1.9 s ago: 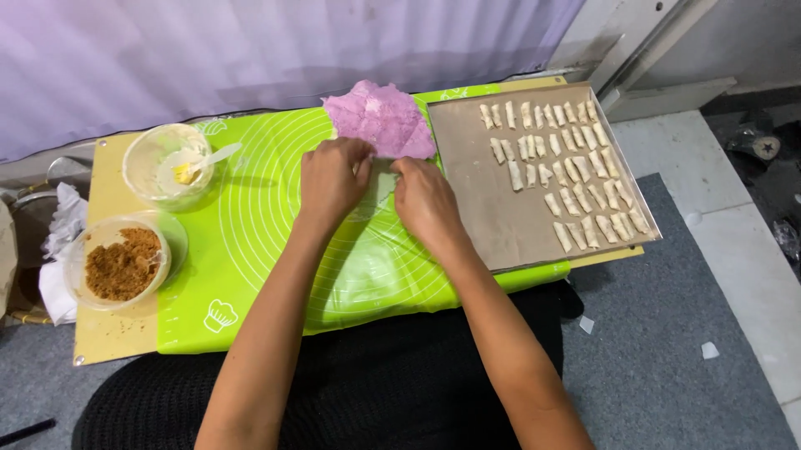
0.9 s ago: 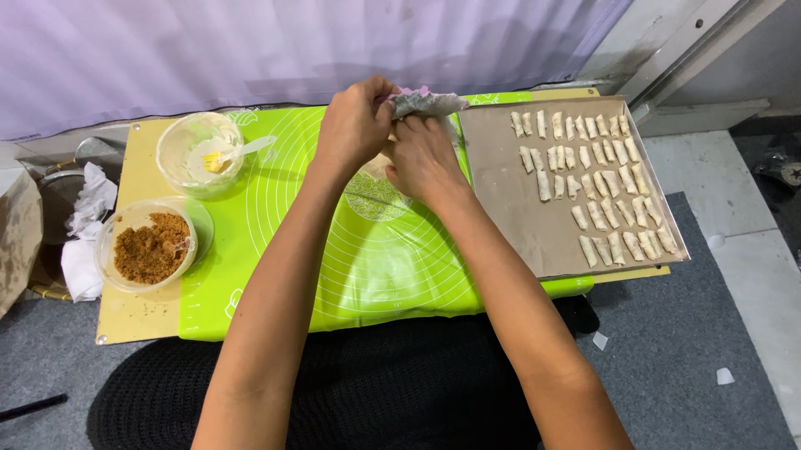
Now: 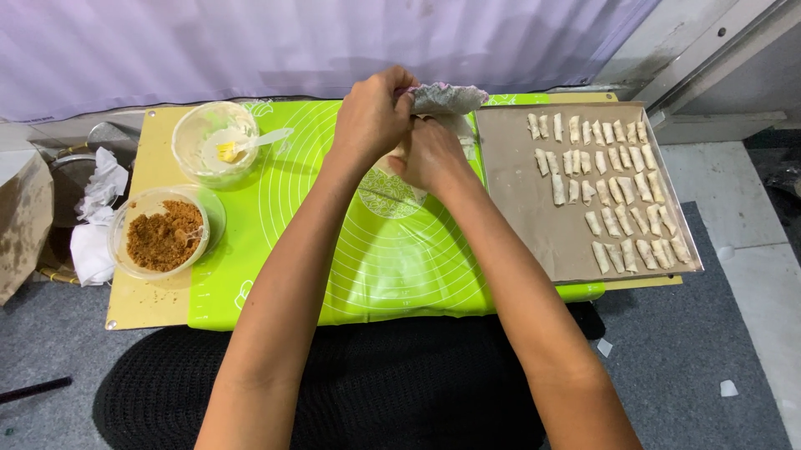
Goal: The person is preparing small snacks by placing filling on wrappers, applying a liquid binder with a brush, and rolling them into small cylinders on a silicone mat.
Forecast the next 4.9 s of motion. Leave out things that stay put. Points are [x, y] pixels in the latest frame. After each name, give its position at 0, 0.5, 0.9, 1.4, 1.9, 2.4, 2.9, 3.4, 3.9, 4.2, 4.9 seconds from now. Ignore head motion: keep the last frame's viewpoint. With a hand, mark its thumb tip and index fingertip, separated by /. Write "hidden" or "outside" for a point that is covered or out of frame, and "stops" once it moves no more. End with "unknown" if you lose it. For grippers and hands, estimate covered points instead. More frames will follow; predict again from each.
purple cloth: [444, 98] [448, 99] [449, 94] [445, 83] [414, 100] [423, 126] stops
thin triangular pastry wrapper: hidden hidden hidden [413, 143] [486, 124] [432, 174] [343, 216] [325, 231] [323, 224] stops
left hand: [405, 98]/[416, 92] [407, 99]/[417, 92] [409, 97]/[418, 92] [402, 90]/[414, 87] [415, 129]/[423, 124] [378, 168]/[404, 182] [326, 226]/[325, 210] [314, 264]/[323, 247] [318, 255]/[324, 245] [314, 255]/[320, 248] [304, 241]/[306, 241]
right hand: [394, 158]/[402, 147] [381, 150]/[392, 163] [400, 146]/[418, 146] [427, 124]/[428, 133] [528, 119]/[520, 113] [475, 167]/[471, 163] [361, 196]/[370, 179] [332, 203]/[319, 195] [342, 225]/[335, 213] [340, 227]/[336, 211] [268, 224]/[268, 202]

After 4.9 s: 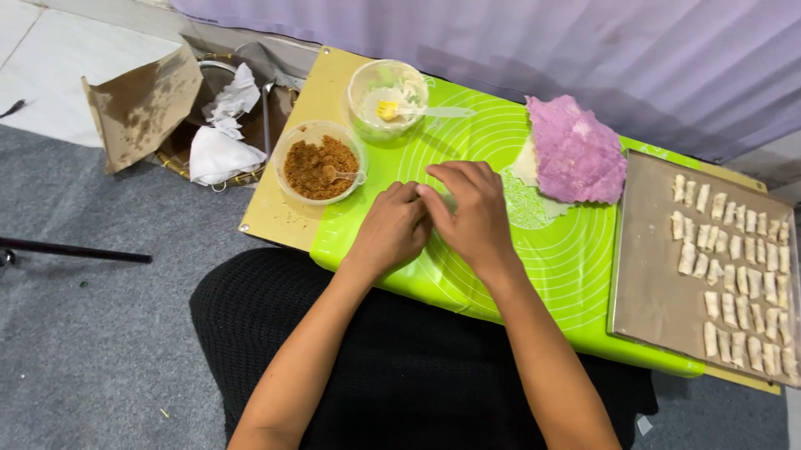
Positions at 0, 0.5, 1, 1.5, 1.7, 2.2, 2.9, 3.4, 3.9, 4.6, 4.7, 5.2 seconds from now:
small clear plastic spoon: [348, 175] [344, 171] [346, 165] [345, 158] [349, 154] [356, 158] [367, 147] [457, 175] [490, 204] [489, 210] [487, 211] [479, 221]
right hand: [420, 191]/[426, 171] [359, 177]/[372, 185] [357, 158]/[365, 162] [359, 159]/[368, 170] [364, 154]/[372, 165] [367, 158]/[371, 173] [390, 148]/[384, 160] [488, 173]/[476, 181] [514, 208]/[507, 217] [506, 210]/[501, 222] [503, 212]/[500, 222] [489, 226]/[498, 230]

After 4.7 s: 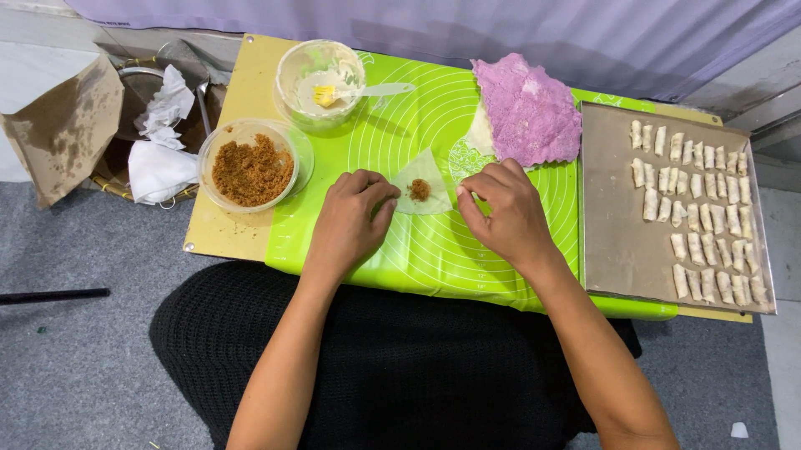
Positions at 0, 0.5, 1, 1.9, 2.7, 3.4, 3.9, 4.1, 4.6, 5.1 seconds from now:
small clear plastic spoon: [446, 189] [438, 200] [422, 192] [437, 191] [438, 191] [437, 191] [439, 191] [439, 191] [438, 184] [447, 182]
right hand: [462, 187]/[461, 198] [450, 203]/[459, 206] [429, 191]/[445, 200] [453, 179]/[445, 183] [454, 182]/[446, 184] [450, 183]/[443, 185] [449, 183]/[445, 185] [451, 182]/[445, 183] [454, 171]/[448, 176] [463, 165]/[451, 168]

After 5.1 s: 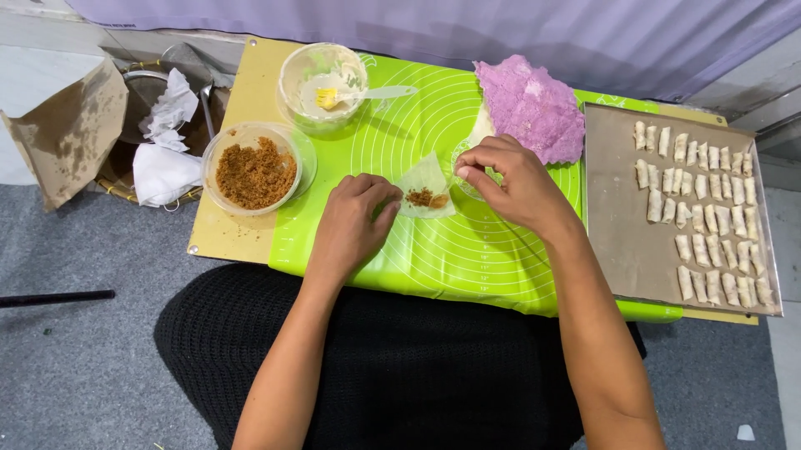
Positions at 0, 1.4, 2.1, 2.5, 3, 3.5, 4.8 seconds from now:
small clear plastic spoon: [449, 185] [429, 180] [433, 191] [429, 197] [435, 206] [290, 145] [281, 137]
left hand: [397, 205]/[400, 198] [394, 205]/[394, 200] [394, 205]/[394, 201] [393, 205]/[394, 201] [395, 205]/[395, 201] [388, 207]/[386, 185] [379, 210]/[384, 201]
right hand: [465, 167]/[454, 171] [441, 164]/[447, 184] [442, 194]/[446, 198] [437, 205]/[442, 208] [447, 207]/[449, 214] [307, 137]/[316, 149] [293, 124]/[294, 137]

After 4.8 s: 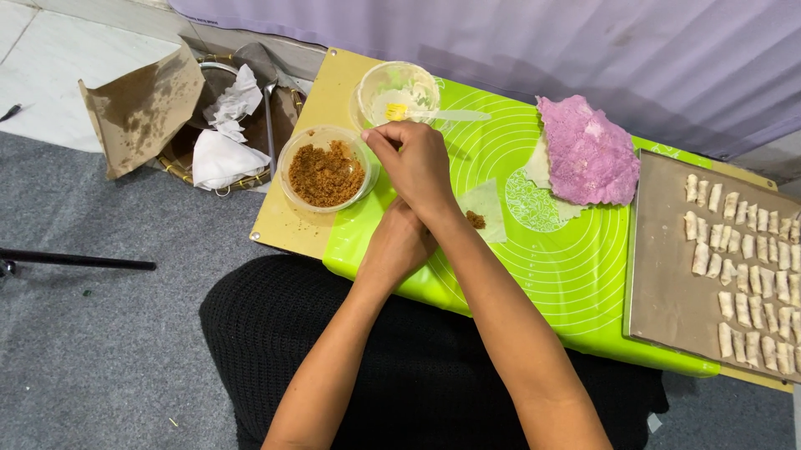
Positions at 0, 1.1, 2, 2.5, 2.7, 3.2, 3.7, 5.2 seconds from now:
small clear plastic spoon: [354, 144] [503, 199] [505, 219] [494, 227] [492, 230] [484, 229] [473, 224] [494, 228]
left hand: [428, 225]/[434, 217] [446, 226]/[446, 220] stops
right hand: [368, 133]/[365, 145] [531, 193]/[528, 198] [527, 216]/[520, 221] [510, 235]/[509, 234] [506, 238]/[507, 236] [500, 240]/[499, 238] [492, 235]/[489, 230] [512, 233]/[510, 241]

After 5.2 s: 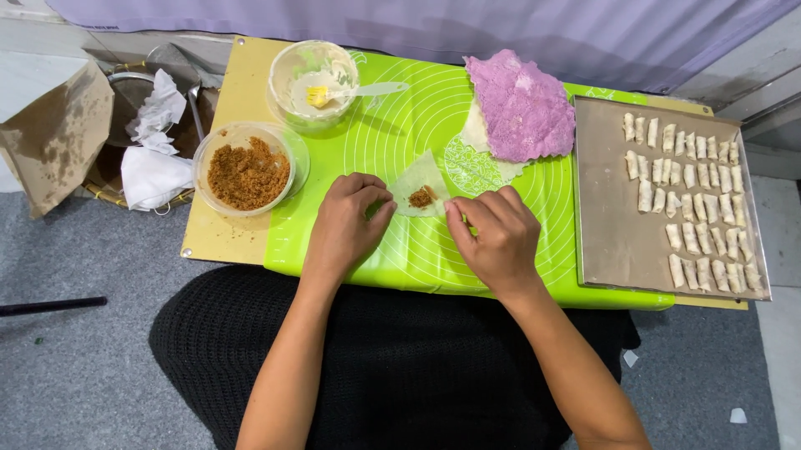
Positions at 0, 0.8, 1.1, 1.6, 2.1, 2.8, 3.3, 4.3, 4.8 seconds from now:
small clear plastic spoon: [437, 199] [441, 191] [444, 194] [330, 153] [276, 167] stops
pastry brush with yellow bristles and clear handle: [358, 91] [358, 91] [358, 91] [358, 91] [358, 91] [346, 81] [385, 62] [415, 70] [481, 105]
right hand: [453, 201]/[453, 209] [457, 178]/[456, 191] [462, 181]/[462, 195] [356, 144]/[350, 157] [271, 169]/[308, 175] [355, 78]/[359, 59] [410, 42]/[403, 38] [442, 45]/[433, 40] [543, 87]/[530, 80]

